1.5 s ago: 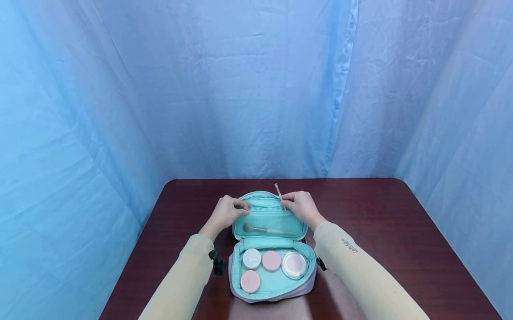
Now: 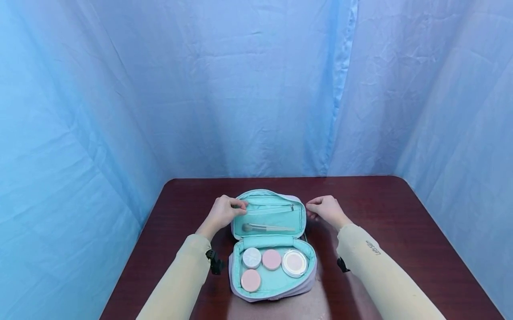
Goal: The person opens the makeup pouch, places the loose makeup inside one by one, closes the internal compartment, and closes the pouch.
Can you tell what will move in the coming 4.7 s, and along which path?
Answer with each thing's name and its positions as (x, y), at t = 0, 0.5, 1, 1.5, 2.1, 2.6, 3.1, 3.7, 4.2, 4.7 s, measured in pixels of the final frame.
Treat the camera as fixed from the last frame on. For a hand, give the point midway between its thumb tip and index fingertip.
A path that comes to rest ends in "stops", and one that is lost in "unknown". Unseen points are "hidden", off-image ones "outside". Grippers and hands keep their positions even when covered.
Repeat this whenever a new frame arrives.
thin dark gray makeup brush: (307, 242) (307, 242) (307, 242) (307, 242) (313, 240) (316, 231) (318, 211) (310, 202) (303, 198) (299, 193)
left hand: (248, 212) (240, 213) (237, 214) (235, 215) (236, 214) (238, 213) (247, 212) (254, 213) stops
right hand: (307, 206) (306, 220) (305, 227) (304, 231) (312, 232) (315, 223) (318, 205) (311, 196) (305, 191) (303, 184)

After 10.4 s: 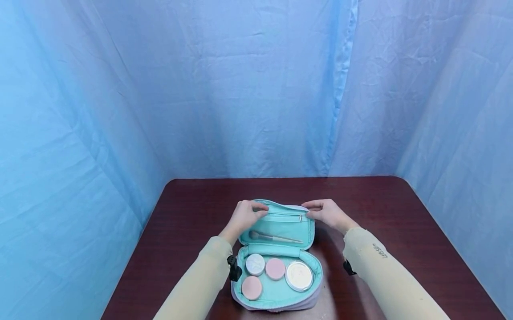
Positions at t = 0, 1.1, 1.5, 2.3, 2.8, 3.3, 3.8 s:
left hand: (270, 209) (302, 220) (302, 220) (299, 219) (290, 217) (278, 217) (268, 215)

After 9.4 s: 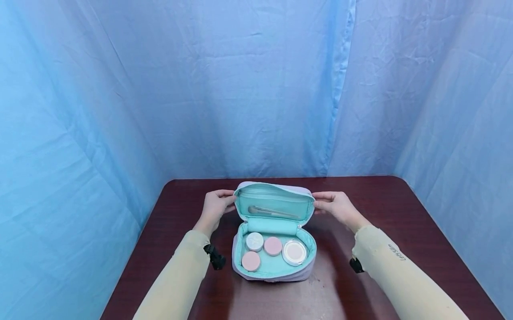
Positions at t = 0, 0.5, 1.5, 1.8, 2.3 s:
lavender and mint makeup pouch: (274, 233) (274, 234) (274, 243) (274, 247) hidden
left hand: (238, 195) (237, 196) (235, 218) (236, 228) unknown
right hand: (313, 199) (314, 202) (314, 225) (314, 232) unknown

